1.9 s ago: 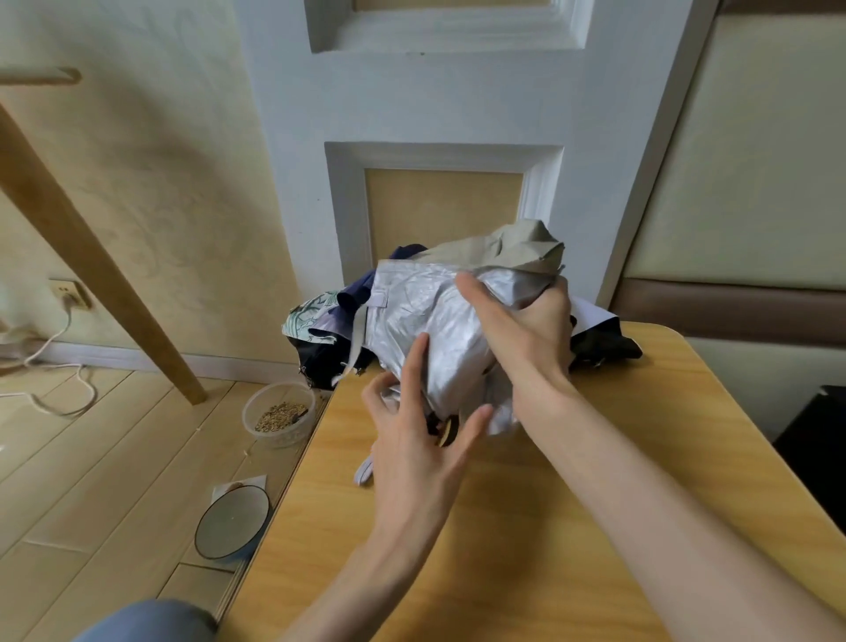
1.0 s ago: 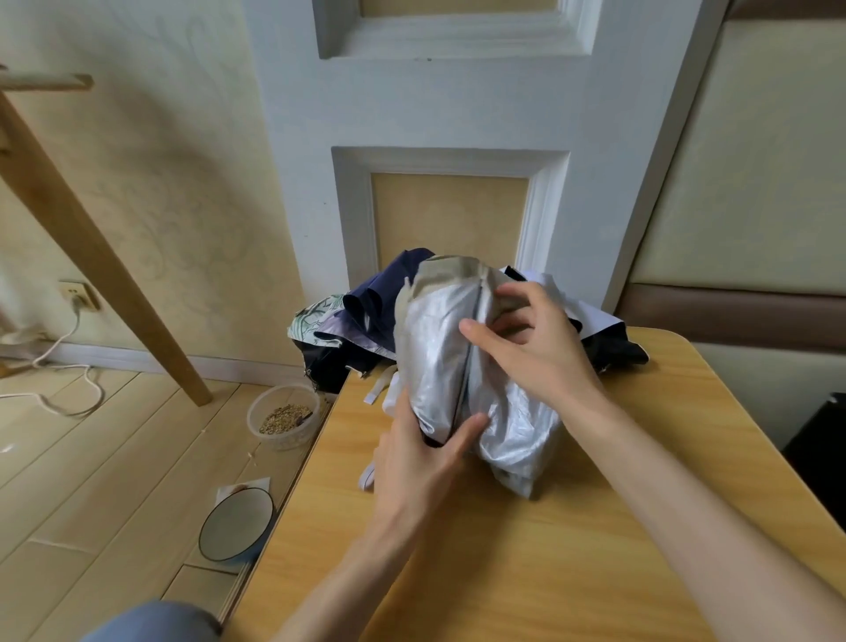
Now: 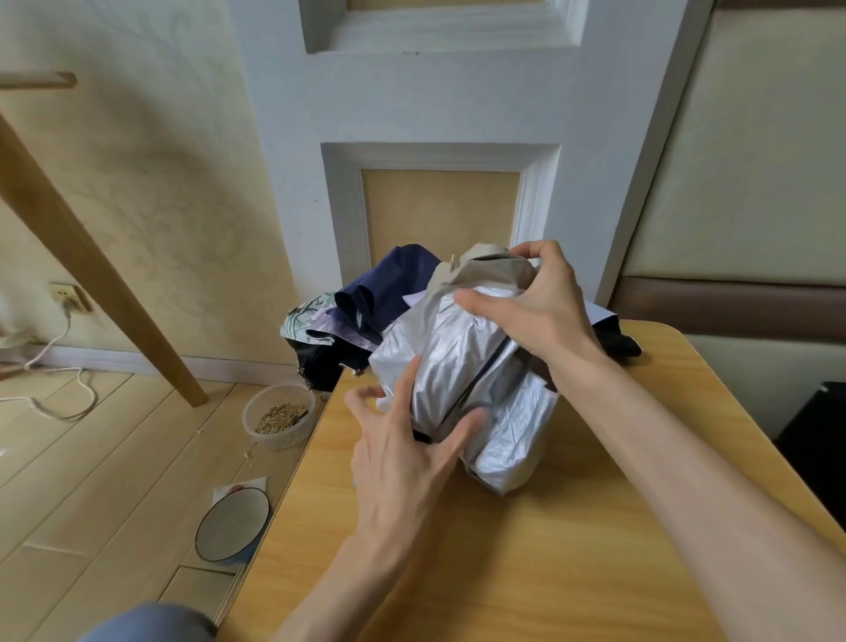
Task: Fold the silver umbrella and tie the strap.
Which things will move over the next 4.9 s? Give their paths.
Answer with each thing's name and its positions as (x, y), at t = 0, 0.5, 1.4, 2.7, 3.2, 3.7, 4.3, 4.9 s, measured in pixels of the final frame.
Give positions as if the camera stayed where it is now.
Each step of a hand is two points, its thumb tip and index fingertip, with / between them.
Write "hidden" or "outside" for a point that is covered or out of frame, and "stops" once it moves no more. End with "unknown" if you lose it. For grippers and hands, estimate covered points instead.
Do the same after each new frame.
silver folding umbrella: (465, 355) (478, 355) (485, 375) (494, 383) (496, 388) (422, 325) (374, 305) (387, 303)
left hand: (486, 417)/(425, 361) (470, 394)/(460, 414) (485, 433)/(421, 362) (481, 403)/(467, 397) (474, 394)/(464, 447) (419, 364)/(416, 383) (359, 337)/(356, 364) (369, 331)/(364, 349)
right hand: (456, 289)/(512, 252) (470, 289)/(490, 249) (474, 283)/(482, 290) (473, 263)/(488, 283) (479, 256)/(484, 253) (468, 384)/(477, 369) (556, 286)/(537, 330) (562, 322)/(579, 324)

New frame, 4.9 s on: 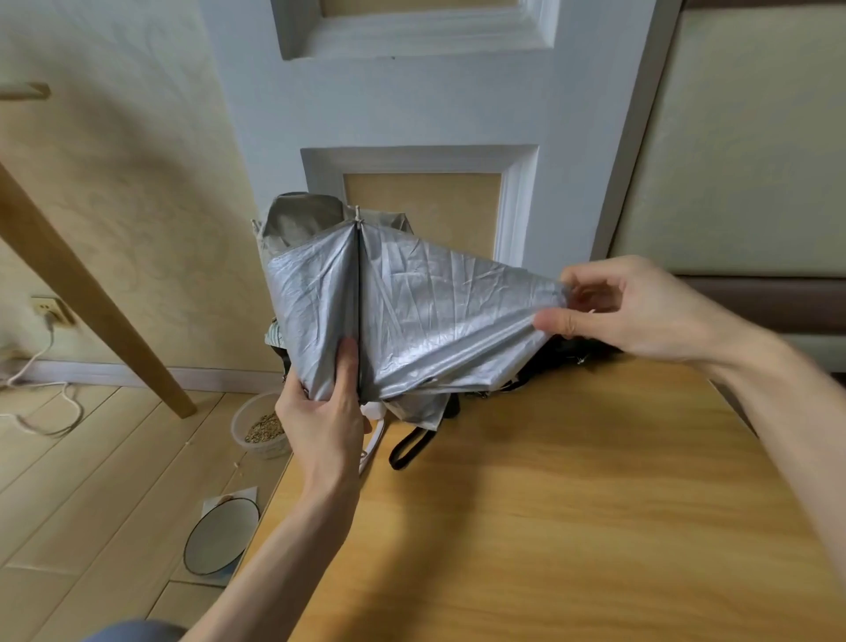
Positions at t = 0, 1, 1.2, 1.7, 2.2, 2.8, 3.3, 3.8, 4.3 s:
silver folding umbrella: (364, 307) (356, 311) (355, 311) (353, 314) (394, 314) (436, 344) (471, 360) (436, 327) (457, 341)
left hand: (348, 335)/(344, 354) (342, 340)/(332, 351) (342, 343)/(333, 356) (340, 344)/(327, 356) (462, 408)/(361, 320) (431, 384)/(342, 326) (460, 405)/(428, 332) (423, 380)/(384, 325) (462, 396)/(439, 373)
right hand: (537, 321)/(555, 322) (493, 339)/(492, 328) (487, 322)/(486, 306) (514, 292)/(500, 297) (457, 242)/(441, 189) (427, 241)/(403, 216) (428, 265)/(431, 263) (462, 273)/(473, 253) (439, 284)/(467, 255)

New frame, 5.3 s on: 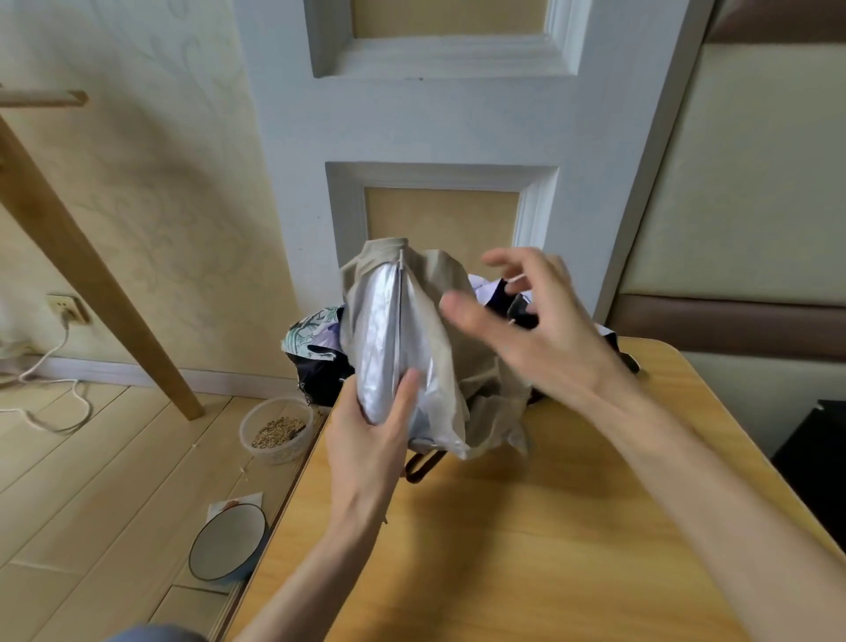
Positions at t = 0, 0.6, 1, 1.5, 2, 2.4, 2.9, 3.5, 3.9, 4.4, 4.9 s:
silver folding umbrella: (407, 342) (393, 338) (400, 338) (391, 326) (384, 321) (361, 314) (352, 319) (370, 323) (402, 331) (417, 337) (492, 384)
left hand: (412, 372)/(400, 378) (381, 361)/(371, 374) (386, 359)/(367, 365) (376, 348)/(359, 354) (375, 350)/(349, 362) (363, 351)/(326, 357) (353, 347)/(327, 360) (379, 353)/(339, 351) (411, 371)/(367, 356) (413, 373)/(370, 361) (487, 425)/(441, 380)
right hand: (446, 301)/(470, 259) (559, 324)/(548, 348) (537, 372)/(527, 377) (525, 392)/(507, 369) (480, 382)/(538, 335) (477, 325)/(495, 353) (484, 361)/(493, 328) (499, 325)/(504, 330) (534, 335)/(532, 332) (555, 309)/(547, 323) (430, 268)/(416, 277)

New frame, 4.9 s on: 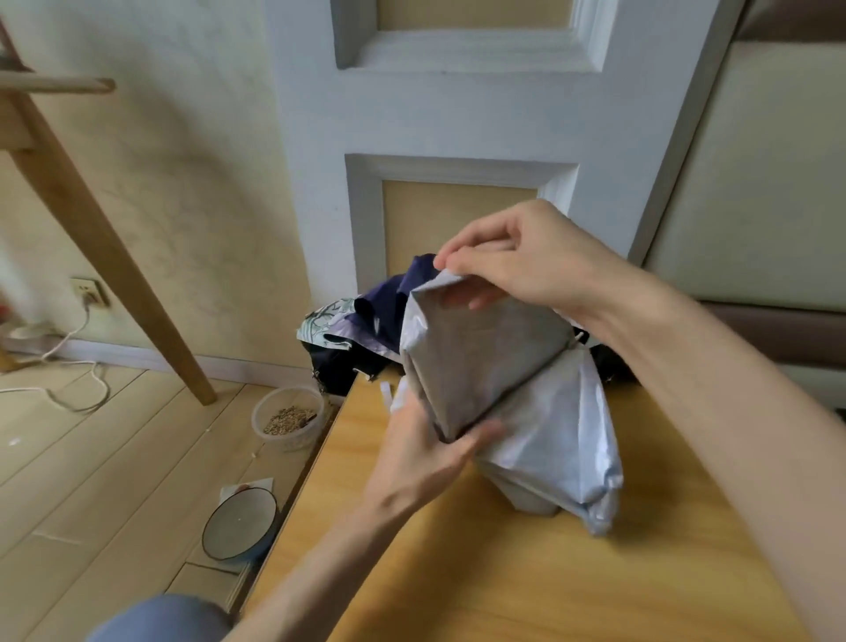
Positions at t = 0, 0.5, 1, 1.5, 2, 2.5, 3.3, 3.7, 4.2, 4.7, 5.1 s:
silver folding umbrella: (509, 377) (502, 360) (532, 394) (537, 394) (536, 401) (533, 395) (535, 403) (513, 382) (489, 349) (498, 349) (497, 356)
left hand: (503, 418)/(457, 373) (477, 400)/(457, 363) (497, 427)/(454, 339) (513, 439)/(466, 335) (504, 448)/(480, 349) (507, 444)/(499, 365) (506, 444)/(502, 368) (491, 416)/(441, 331) (459, 382)/(400, 328) (494, 414)/(463, 366) (481, 402)/(466, 408)
right hand: (453, 260)/(439, 268) (457, 276)/(460, 254) (498, 337)/(495, 292) (482, 315)/(511, 305) (464, 324)/(453, 304) (438, 286)/(454, 300) (431, 320)/(423, 315) (446, 272)/(448, 266) (507, 254)/(532, 226) (478, 283)/(498, 253) (475, 289)/(498, 264)

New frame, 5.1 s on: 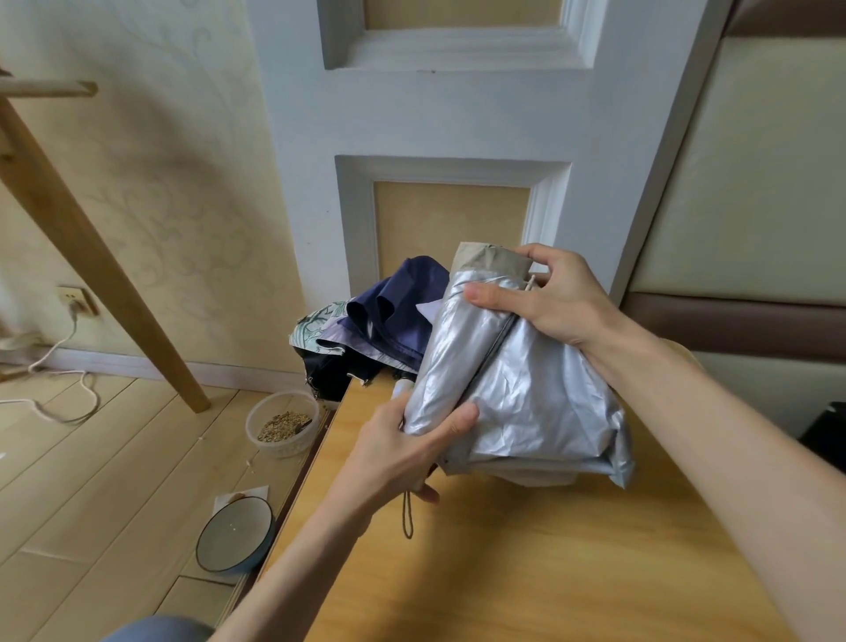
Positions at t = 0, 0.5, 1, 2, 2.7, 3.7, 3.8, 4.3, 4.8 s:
silver folding umbrella: (492, 360) (491, 364) (439, 348) (411, 335) (408, 330) (396, 325) (394, 325) (396, 323) (387, 310)
left hand: (476, 408)/(462, 413) (470, 398)/(454, 434) (422, 376)/(419, 402) (386, 352)/(391, 390) (388, 343)/(385, 386) (377, 338)/(376, 376) (377, 339)/(378, 373) (376, 337)/(376, 372) (367, 324)/(369, 360)
right hand: (468, 292)/(491, 265) (463, 294)/(486, 267) (517, 328)/(518, 311) (528, 323)/(500, 320) (522, 353)/(522, 367) (470, 383)/(456, 321) (475, 358)/(468, 335) (470, 390)/(438, 301) (458, 347)/(455, 331)

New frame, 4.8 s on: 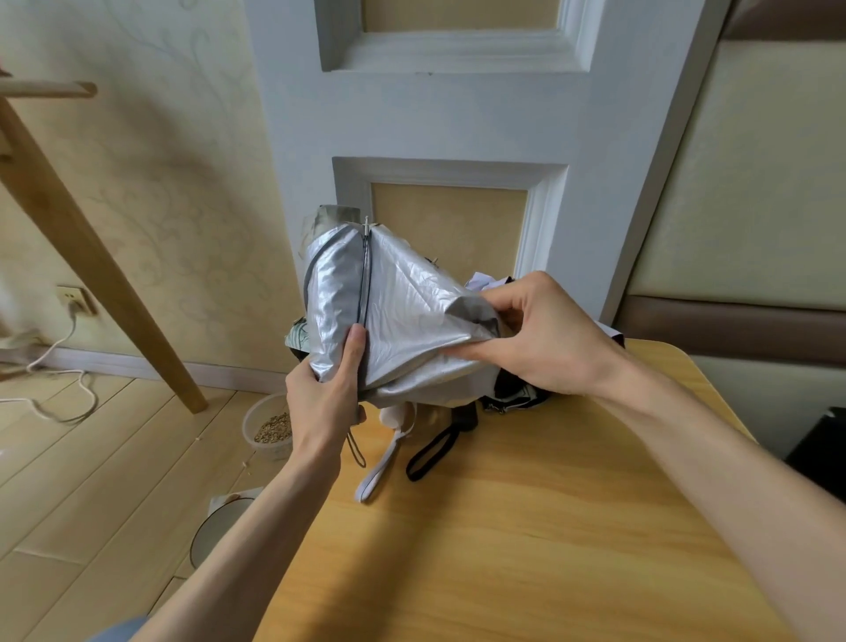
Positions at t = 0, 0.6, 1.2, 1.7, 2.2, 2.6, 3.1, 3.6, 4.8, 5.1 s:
silver folding umbrella: (381, 311) (379, 307) (370, 301) (373, 302) (365, 305) (355, 298) (340, 298) (389, 322) (494, 395) (499, 403)
left hand: (361, 326)/(363, 362) (363, 324)/(363, 360) (349, 320)/(349, 355) (335, 316)/(335, 353) (334, 315)/(340, 354) (325, 313)/(334, 351) (327, 321)/(328, 357) (371, 344)/(372, 368) (466, 436)/(452, 404) (468, 430)/(383, 320)
right hand: (450, 349)/(448, 333) (448, 331)/(450, 359) (494, 329)/(481, 305) (513, 363)/(480, 344) (503, 290)/(487, 304) (487, 348)/(466, 330) (465, 294)/(462, 314) (444, 281)/(446, 273) (430, 323)/(449, 274) (437, 333)/(451, 306)

